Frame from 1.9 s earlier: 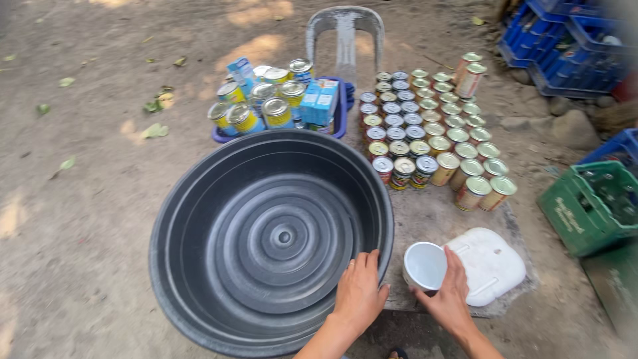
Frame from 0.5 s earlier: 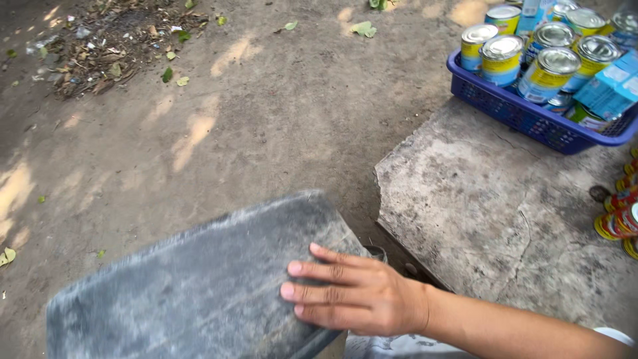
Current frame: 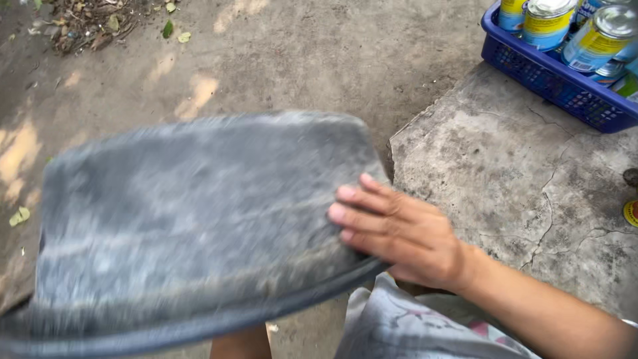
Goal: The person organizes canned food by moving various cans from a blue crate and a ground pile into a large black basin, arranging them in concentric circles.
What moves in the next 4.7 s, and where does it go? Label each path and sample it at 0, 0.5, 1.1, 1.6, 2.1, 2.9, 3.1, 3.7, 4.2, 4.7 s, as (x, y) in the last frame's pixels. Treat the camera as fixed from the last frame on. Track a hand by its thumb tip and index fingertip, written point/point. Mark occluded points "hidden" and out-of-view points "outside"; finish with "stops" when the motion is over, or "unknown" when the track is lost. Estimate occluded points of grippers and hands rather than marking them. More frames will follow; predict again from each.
large black basin: (204, 229) (394, 160) (443, 227) (452, 221) stops
red can with silver lid: outside outside outside outside outside (608, 219) (591, 200) (583, 202) (595, 195) (595, 195)
red can with gold lid: outside outside outside outside outside outside outside outside (589, 228) (585, 228)
left hand: (210, 246)/(231, 234) (265, 205)/(248, 193) (328, 205)/(311, 188) (474, 225)/(464, 220) (585, 247)/(573, 235) (593, 238)/(587, 202) (576, 217)/(571, 183) (553, 236)/(543, 187) (573, 252)/(545, 190) (558, 248)/(535, 189)
right hand: (376, 264)/(347, 228) (608, 227)/(631, 198) outside outside outside outside outside outside outside outside

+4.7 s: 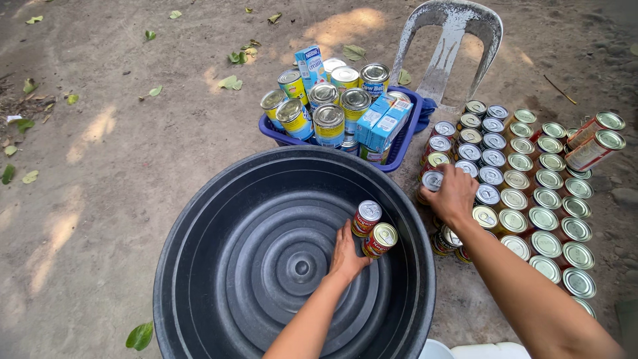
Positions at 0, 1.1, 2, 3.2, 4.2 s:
red can with silver lid: (432, 183) (377, 281) (347, 273) (347, 269) (385, 258)
left hand: (372, 261)/(346, 218) (392, 300)/(375, 261) (352, 276)/(348, 262) (354, 275)/(348, 261) (367, 209)/(351, 190)
right hand: (422, 190)/(439, 168) (372, 251)/(397, 254) (357, 242)/(377, 209) (387, 245)/(371, 225) (403, 224)/(401, 210)

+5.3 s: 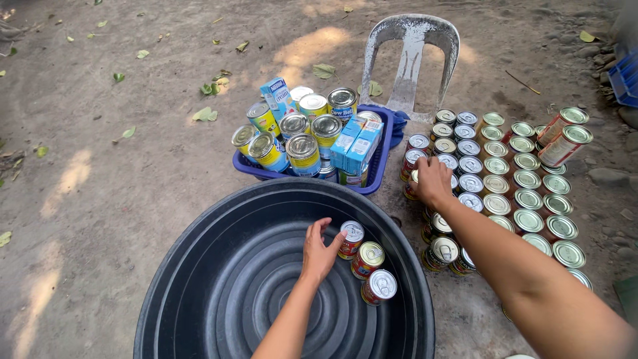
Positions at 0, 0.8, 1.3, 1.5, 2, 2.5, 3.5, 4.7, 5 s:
red can with gold lid: (416, 182) (385, 299) (374, 323) stops
red can with silver lid: (414, 161) (414, 161) (414, 161) (414, 161) (404, 163) (406, 177) (321, 249) stops
red can with silver lid: (418, 144) (418, 144) (418, 144) (418, 144) (418, 144) (418, 144) (418, 144) (401, 180) (351, 245)
left hand: (345, 233)/(329, 219) (343, 247)/(349, 243) (345, 269)/(346, 264) (341, 267)/(343, 265) (330, 272)/(331, 269) (335, 265)/(334, 259) (334, 265)/(312, 246) (337, 262)/(304, 242) (323, 238)/(354, 238)
right hand: (411, 183)/(417, 166) (396, 312)/(377, 268) (382, 320)/(364, 300) (386, 212)/(383, 198) (396, 170)/(404, 154) (413, 174)/(422, 152) (364, 169)/(366, 156) (406, 156)/(432, 170) (362, 220)/(375, 213)

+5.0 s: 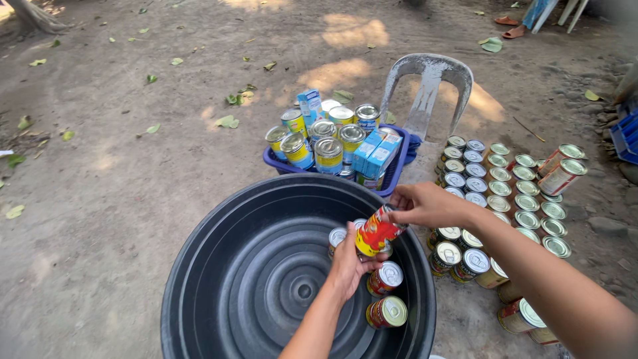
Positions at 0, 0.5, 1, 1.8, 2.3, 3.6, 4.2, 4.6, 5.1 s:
red can with gold lid: (387, 312) (387, 312) (387, 312) (394, 316) (360, 293) (360, 289) (360, 295) stops
red can with silver lid: (378, 231) (363, 252) (357, 276) (352, 267) stops
green can with gold lid: (445, 257) (445, 257) (445, 257) (445, 257) (445, 257) (450, 261) (412, 292) (398, 296) (385, 298)
left hand: (352, 225)/(376, 231) (371, 274)/(340, 247) (363, 286)/(346, 263) (390, 343)/(378, 303) (371, 305)/(356, 287) (357, 291)/(342, 263) (377, 277)/(409, 300) (401, 323)/(375, 283) (391, 325)/(362, 284)
right hand: (391, 210)/(400, 210) (382, 233)/(365, 214) (365, 288)/(348, 263) (385, 295)/(382, 263) (376, 271)/(385, 252) (449, 255)/(473, 250) (424, 258)/(438, 282) (413, 276)/(391, 260) (406, 291)/(380, 264)

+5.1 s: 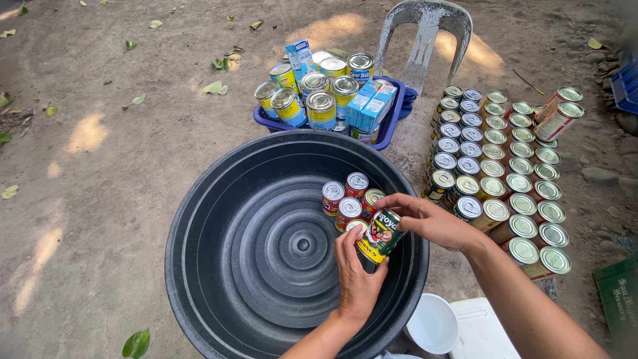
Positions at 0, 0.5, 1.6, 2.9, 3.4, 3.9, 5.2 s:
green can with gold lid: (380, 236) (381, 260) (378, 252) (386, 250) stops
green can with silver lid: (466, 210) (466, 210) (450, 212) (358, 264) stops
green can with gold lid: (466, 186) (466, 186) (466, 186) (459, 195) (456, 209) (407, 260) (381, 276)
left hand: (386, 261)/(358, 224) (388, 275)/(370, 245) (380, 264)/(361, 240) (364, 292)/(342, 247) (357, 255)/(336, 225) (394, 273)/(396, 255) (361, 280)/(344, 247)
right hand: (401, 229)/(375, 207) (384, 266)/(368, 258) (462, 189)/(467, 202) (460, 203)/(457, 180) (461, 195)/(479, 187) (440, 266)/(409, 236) (405, 214)/(398, 205)

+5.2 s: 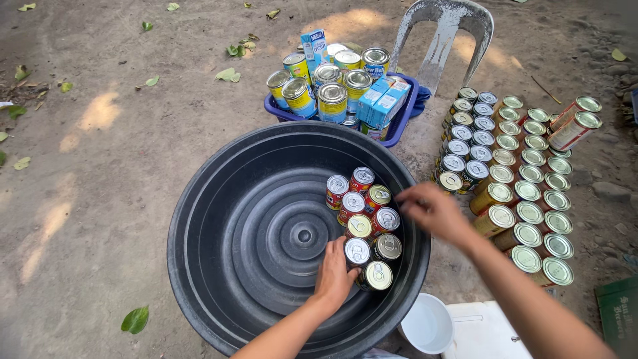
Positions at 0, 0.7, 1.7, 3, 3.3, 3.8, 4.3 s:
green can with gold lid: (448, 183) (454, 179) (343, 273) stops
green can with silver lid: (474, 175) (474, 175) (474, 175) (463, 172) (467, 172) (471, 187) (387, 268)
left hand: (358, 271)/(344, 238) (363, 273)/(362, 272) (350, 297)/(342, 258) (344, 288)/(334, 259) (345, 291)/(337, 261) (342, 274)/(326, 241) (353, 289)/(343, 257)
right hand: (407, 209)/(401, 199) (451, 176)/(474, 160) (377, 277)/(350, 268) (462, 171)/(463, 160) (468, 179)/(476, 155) (475, 176)/(496, 170) (388, 251)/(401, 245)

